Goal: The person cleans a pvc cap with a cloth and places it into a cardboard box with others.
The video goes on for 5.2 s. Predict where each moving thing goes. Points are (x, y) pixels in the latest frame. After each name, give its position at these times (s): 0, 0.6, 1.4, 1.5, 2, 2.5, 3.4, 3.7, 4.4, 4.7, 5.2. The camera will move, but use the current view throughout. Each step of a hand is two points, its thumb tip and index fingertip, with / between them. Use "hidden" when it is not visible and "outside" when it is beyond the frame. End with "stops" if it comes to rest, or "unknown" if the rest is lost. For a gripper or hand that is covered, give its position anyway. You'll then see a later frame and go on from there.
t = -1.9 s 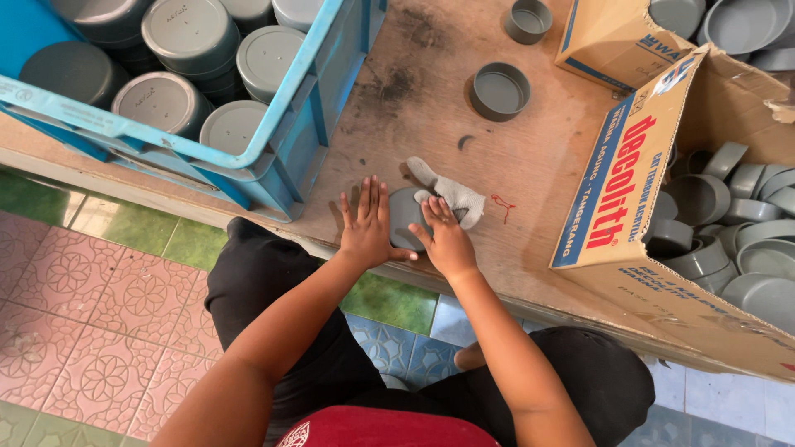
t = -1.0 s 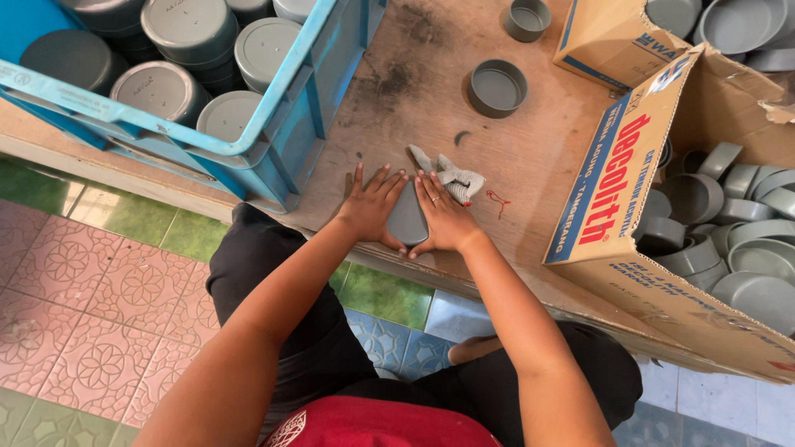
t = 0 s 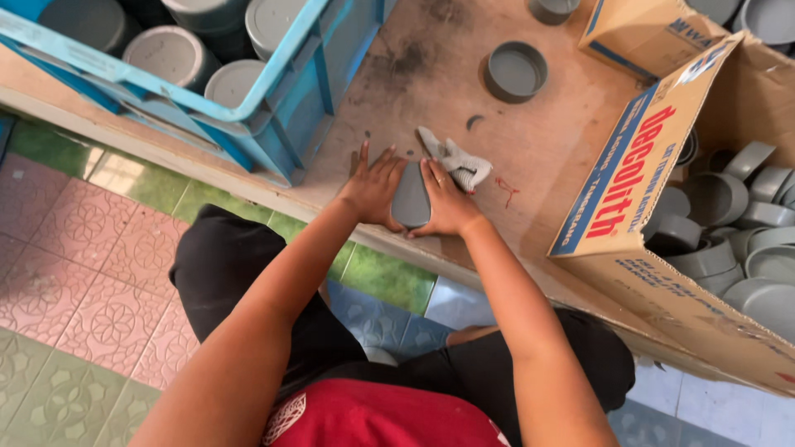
large grey PVC cap: (411, 197) (409, 191) (412, 102) (406, 77) outside outside (231, 67) (229, 75) (232, 91) (228, 89) (231, 80)
left hand: (402, 232)/(405, 159) (399, 228)/(405, 154) (408, 157)/(394, 37) (403, 140)/(384, 2) (293, 44)/outside (216, 40)/outside (230, 95)/(200, 17) (226, 98)/(199, 24) (215, 101)/(209, 49) (195, 77)/(203, 42) (215, 78)/(183, 10)
right hand: (410, 243)/(424, 162) (406, 238)/(421, 158) (422, 176)/(426, 48) (416, 159)/(418, 14) (303, 55)/outside (232, 48)/outside (264, 108)/(209, 15) (265, 109)/(209, 21) (267, 123)/(215, 43) (267, 125)/(217, 44) (253, 109)/(214, 22)

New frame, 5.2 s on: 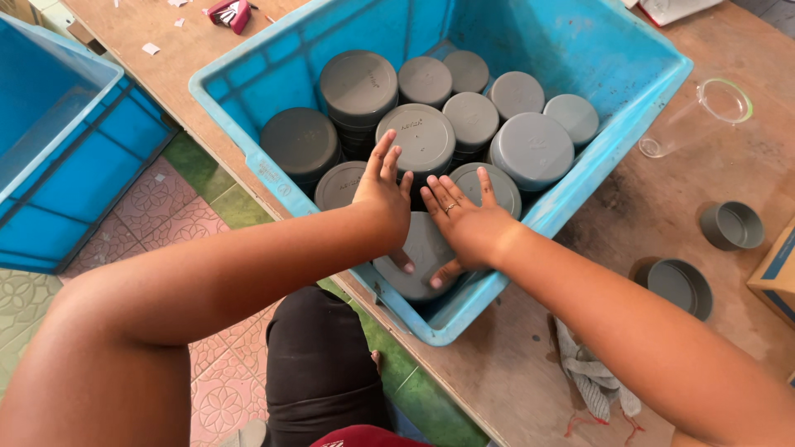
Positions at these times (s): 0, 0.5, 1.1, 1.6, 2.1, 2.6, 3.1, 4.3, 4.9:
left hand: (417, 263)/(408, 182) (437, 263)/(415, 167) (486, 261)/(467, 149) (580, 380)/(606, 256) outside/(713, 412) outside outside (774, 421)/outside (776, 431)/outside
right hand: (431, 290)/(425, 192) (429, 266)/(433, 171) (474, 265)/(493, 158) (587, 375)/(632, 268) outside/(725, 414) outside outside outside outside

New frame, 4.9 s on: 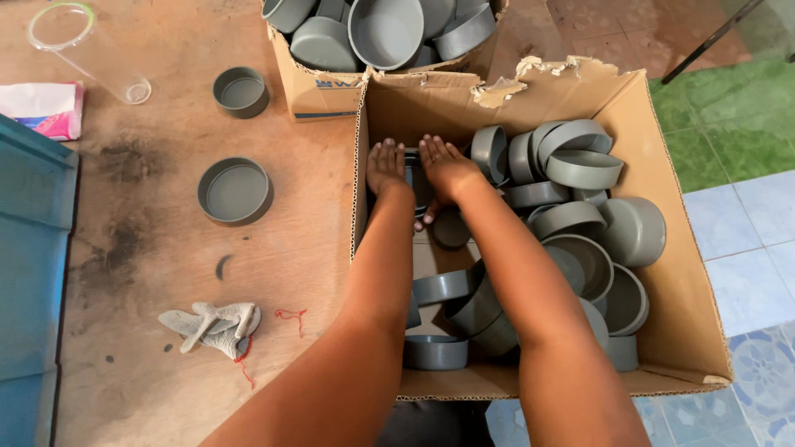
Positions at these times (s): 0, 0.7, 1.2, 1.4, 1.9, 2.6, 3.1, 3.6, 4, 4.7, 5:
large grey PVC cap: (415, 184) (419, 188) (421, 188) (421, 187) (421, 184) (440, 207) (413, 263) (405, 253) stops
smaller grey PVC cap: (415, 181) (420, 187) (421, 187) (421, 186) (421, 183) (441, 205) (415, 261) (406, 253) stops
left hand: (384, 204)/(401, 148) (381, 214)/(410, 149) (389, 218)/(404, 153) (391, 218)/(404, 152) (390, 207)/(403, 144) (432, 267)/(419, 145) (411, 326)/(400, 193) (406, 322)/(394, 193) stops
right hand: (426, 224)/(422, 145) (425, 232)/(424, 149) (429, 232)/(424, 149) (428, 231)/(424, 148) (429, 227)/(425, 142) (443, 275)/(459, 147) (410, 336)/(436, 203) (398, 304)/(412, 205) (399, 301)/(403, 206) (401, 300)/(405, 209) (402, 293)/(404, 208)

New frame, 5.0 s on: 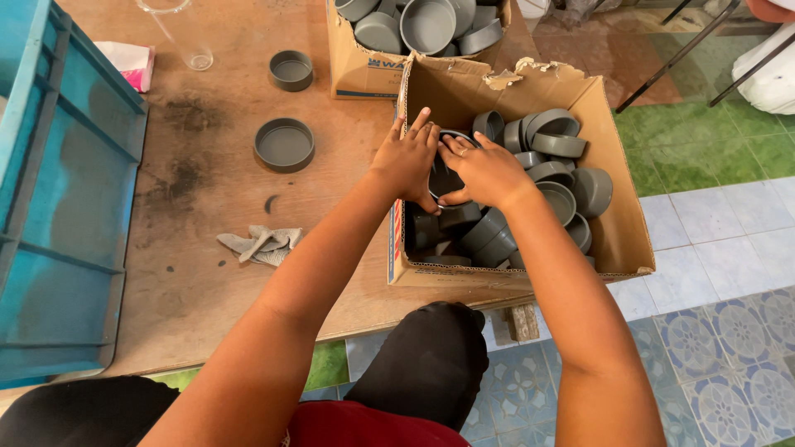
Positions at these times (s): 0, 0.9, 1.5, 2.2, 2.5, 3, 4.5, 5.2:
smaller grey PVC cap: (448, 168) (447, 167) (451, 165) (458, 165) (459, 165) (464, 164) (468, 147) (490, 128)
left hand: (440, 218)/(435, 131) (441, 219)/(435, 131) (445, 213)/(437, 131) (449, 210)/(445, 129) (450, 211)/(446, 130) (452, 211)/(449, 129) (450, 187)/(440, 134) (408, 171)/(422, 140)
right hand: (437, 204)/(440, 147) (437, 202)/(442, 150) (444, 196)/(442, 145) (452, 200)/(447, 143) (454, 200)/(446, 148) (460, 200)/(449, 154) (461, 174)/(454, 137) (473, 148)/(478, 113)

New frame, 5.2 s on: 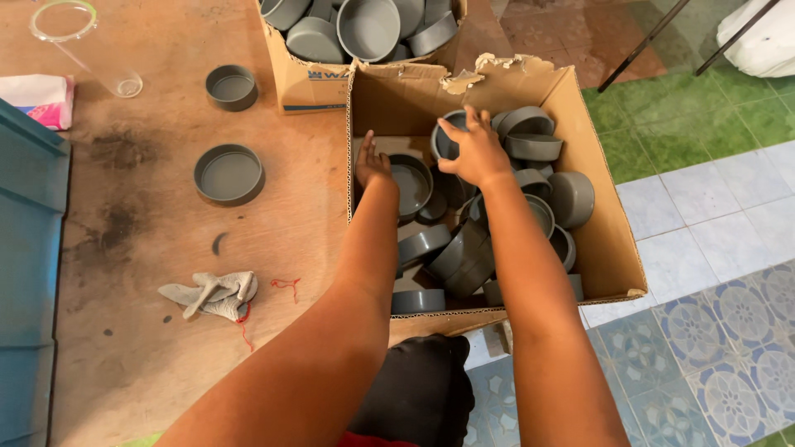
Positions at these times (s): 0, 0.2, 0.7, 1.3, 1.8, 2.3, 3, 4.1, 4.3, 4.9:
white knit glove cloth: (215, 294) (215, 294) (215, 294) (215, 294) (215, 294) (215, 294) (215, 294) (245, 300) (247, 315) (183, 315)
large grey PVC cap: (402, 186) (404, 186) (410, 186) (414, 188) (422, 162) (390, 172) (189, 275) (166, 284) (168, 293) (171, 302)
smaller grey PVC cap: (456, 137) (460, 141) (476, 152) stops
left hand: (372, 190)/(385, 153) (371, 184)/(386, 152) (374, 194)/(396, 151) (385, 192)/(403, 150) (399, 169)/(417, 116) (381, 221)/(379, 108) (211, 320)/(167, 216) (172, 327)/(136, 261) (174, 333)/(139, 266) (182, 353)/(149, 277)
right hand: (438, 162)/(439, 122) (435, 158)/(448, 125) (420, 199)/(424, 126) (414, 230)/(416, 155) (418, 209)/(431, 131) (387, 242)/(397, 129) (197, 341)/(163, 234) (239, 315)/(222, 283) (246, 324)/(227, 305) (189, 313)/(176, 294)

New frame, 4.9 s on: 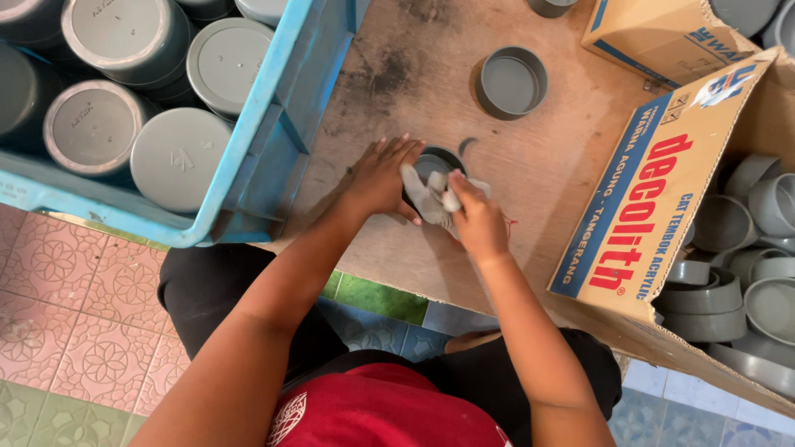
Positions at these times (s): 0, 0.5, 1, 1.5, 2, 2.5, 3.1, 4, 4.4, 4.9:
white knit glove cloth: (437, 196) (446, 185) (435, 181) (439, 170) (431, 179) (438, 168) (429, 187) (434, 180) (436, 180) (441, 167)
left hand: (422, 229)/(423, 143) (420, 218)/(423, 141) (409, 213)/(422, 143) (404, 197)/(424, 143) (407, 205)/(425, 142) (402, 199)/(423, 142) (406, 197)/(423, 142) (412, 197)/(425, 142) (408, 195)/(425, 140) (416, 217)/(425, 143)
right hand: (448, 199)/(450, 175) (410, 216)/(428, 185) (394, 213)/(422, 201) (391, 206)/(409, 199) (403, 204)/(419, 220) (389, 200)/(416, 196) (403, 202)/(426, 224) (391, 210)/(410, 208) (391, 209)/(414, 188) (393, 188)/(417, 195)

